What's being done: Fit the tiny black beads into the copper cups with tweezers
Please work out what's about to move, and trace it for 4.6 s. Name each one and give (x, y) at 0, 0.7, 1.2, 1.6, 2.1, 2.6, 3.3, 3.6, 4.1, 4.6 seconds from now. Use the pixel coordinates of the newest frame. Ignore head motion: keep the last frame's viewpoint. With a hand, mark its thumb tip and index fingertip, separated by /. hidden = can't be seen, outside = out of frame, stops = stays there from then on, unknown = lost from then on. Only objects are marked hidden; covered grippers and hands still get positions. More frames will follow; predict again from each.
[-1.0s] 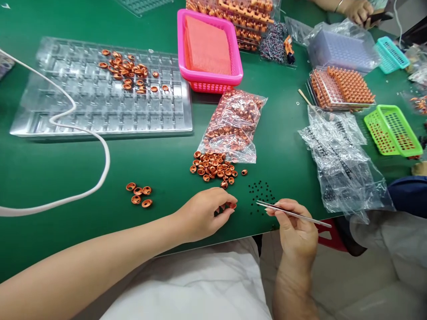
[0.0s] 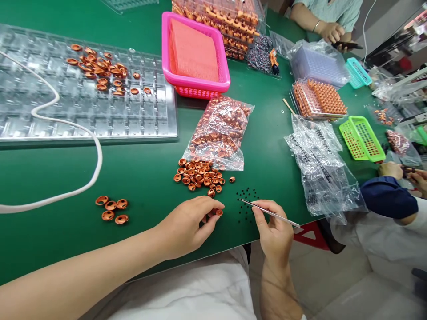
metal tweezers: (270, 212) (269, 215) (268, 215) (267, 215) (267, 215) (264, 211) (269, 228) (259, 229) (256, 230) (251, 236)
tiny black bead: hidden hidden hidden hidden hidden hidden (229, 214) (221, 214) stops
right hand: (256, 210)/(256, 207) (255, 211)/(255, 208) (254, 211)/(255, 208) (253, 212)/(253, 209) (253, 211)/(253, 208) (252, 208)/(251, 205) (249, 223)/(252, 222) (240, 225)/(240, 224) (237, 224)/(237, 221) (235, 227)/(230, 227)

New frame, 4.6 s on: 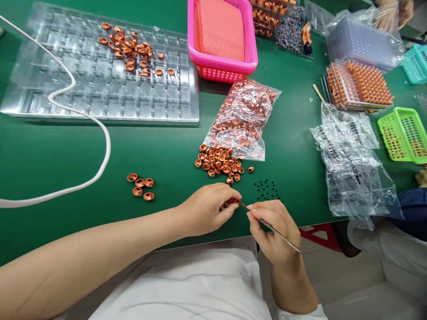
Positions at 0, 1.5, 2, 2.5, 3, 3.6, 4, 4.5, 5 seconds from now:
metal tweezers: (270, 228) (259, 236) (257, 238) (257, 242) (256, 242) (277, 238) (260, 239) (256, 241) (247, 235)
copper cup: (237, 202) (243, 210) (244, 214) (244, 215) (243, 216) (244, 212) (244, 214) (243, 216) (239, 215)
left hand: (235, 203)/(241, 203) (241, 211)/(249, 212) (240, 215)/(249, 215) (240, 215)/(249, 217) (239, 215)/(248, 219) (241, 211)/(249, 214) (241, 214)/(250, 217) (241, 217)/(250, 219) (239, 218)/(245, 222)
right hand: (252, 216)/(250, 216) (249, 222)/(240, 218) (251, 227)/(241, 218) (251, 230)/(240, 224) (251, 230)/(239, 224) (256, 216)/(254, 218) (251, 225)/(242, 220) (248, 230)/(239, 221) (243, 224)/(238, 228)

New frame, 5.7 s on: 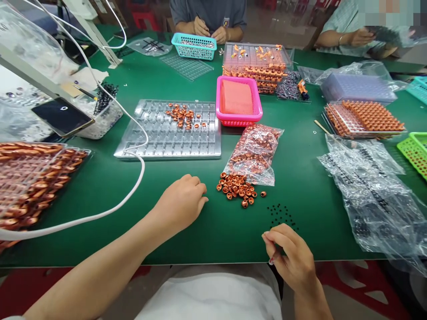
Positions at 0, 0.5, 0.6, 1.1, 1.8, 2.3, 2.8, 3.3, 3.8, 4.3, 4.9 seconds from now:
metal tweezers: (273, 256) (274, 259) (280, 263) (316, 239) (305, 228) (294, 226) (296, 225) (295, 224) (292, 223) (291, 219) (295, 240)
tiny black bead: hidden hidden hidden hidden hidden hidden hidden hidden hidden (266, 207) (258, 216)
left hand: (205, 197)/(203, 198) (229, 199)/(227, 200) (229, 201)/(227, 203) (253, 226)/(259, 224) (253, 220)/(259, 220) (253, 217)/(259, 218) (253, 217)/(259, 218) (252, 217)/(259, 218) stops
right hand: (269, 239)/(265, 238) (269, 242)/(265, 242) (273, 246)/(270, 240) (326, 242)/(301, 229) (290, 224)/(290, 217) (281, 222)/(280, 216) (283, 221)/(280, 214) (282, 219)/(279, 214) (280, 219)/(274, 216) (280, 217)/(276, 214) (276, 232)/(277, 228)

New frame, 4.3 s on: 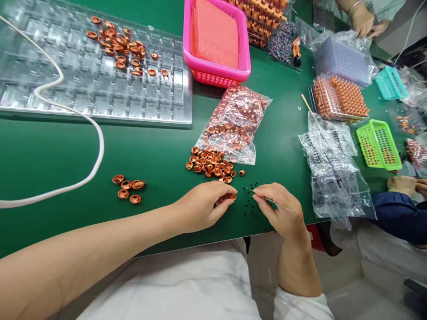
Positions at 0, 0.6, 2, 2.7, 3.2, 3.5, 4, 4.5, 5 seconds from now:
metal tweezers: (270, 200) (271, 221) (262, 232) (268, 241) (250, 237) (248, 238) (248, 240) (247, 237) (251, 240)
copper cup: (232, 196) (232, 198) (233, 199) (237, 207) (237, 212) stops
tiny black bead: (244, 188) (235, 198) (235, 199) hidden hidden hidden hidden hidden hidden
left hand: (230, 200)/(236, 199) (231, 202)/(237, 199) (231, 201)/(237, 200) (235, 208)/(243, 208) (236, 214)/(243, 215) stops
right hand: (258, 197)/(255, 196) (252, 213)/(255, 212) (245, 219)/(243, 215) (255, 219)/(251, 211) (242, 223)/(234, 218) (244, 227)/(234, 220) (242, 228)/(232, 223) (243, 227)/(232, 221) (241, 222)/(236, 220)

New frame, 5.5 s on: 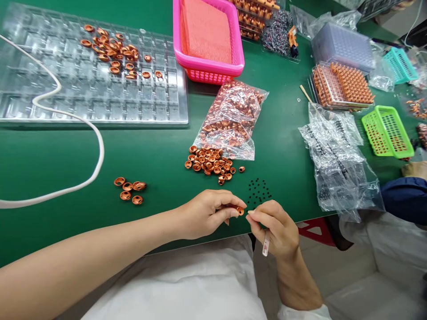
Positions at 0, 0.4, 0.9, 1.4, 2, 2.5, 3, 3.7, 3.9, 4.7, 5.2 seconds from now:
metal tweezers: (268, 236) (252, 234) (250, 237) (246, 233) (269, 231) (252, 230) (248, 230) (266, 231) (271, 236) (243, 240) (244, 251)
copper cup: (240, 211) (239, 211) (238, 212) (238, 211) (240, 210) (239, 210) (237, 211) (239, 213) (241, 216) (229, 214) (230, 223)
left hand: (238, 211)/(245, 212) (238, 212)/(246, 215) (237, 213)/(244, 216) (237, 213)/(245, 218) (239, 211)/(245, 211) (239, 211)/(245, 213) (237, 212)/(243, 216) (241, 217)/(246, 214) (244, 223)/(247, 216) (231, 215)/(235, 213) (229, 226)/(236, 226)
right hand: (252, 217)/(249, 216) (245, 222)/(236, 217) (243, 224)/(233, 218) (241, 220)/(236, 222) (254, 215)/(252, 215) (243, 218)/(239, 219) (242, 219)/(235, 216) (251, 216)/(252, 209) (255, 217)/(255, 212) (237, 224)/(231, 221) (238, 235)/(227, 229)

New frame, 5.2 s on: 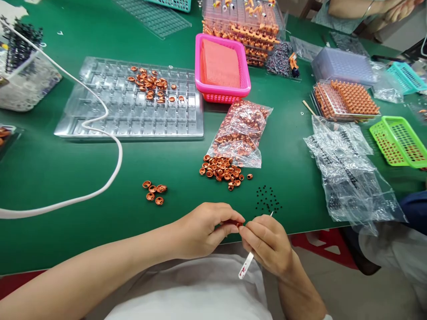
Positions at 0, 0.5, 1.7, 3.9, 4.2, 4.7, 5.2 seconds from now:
metal tweezers: (253, 252) (253, 257) (249, 237) (304, 205) (318, 212) (297, 205) (294, 203)
copper cup: (239, 225) (239, 228) hidden hidden (172, 189) stops
left hand: (238, 227)/(245, 228) (238, 229)/(246, 231) (198, 184)/(194, 172) (247, 203)/(248, 201) (245, 208)/(250, 209) (245, 201)/(249, 201) (245, 200)/(248, 199)
right hand: (246, 238)/(237, 230) (245, 243)/(235, 234) (244, 224)/(240, 225) (303, 202)/(297, 196) (307, 206)/(309, 203) (284, 201)/(284, 197) (281, 199)/(281, 197)

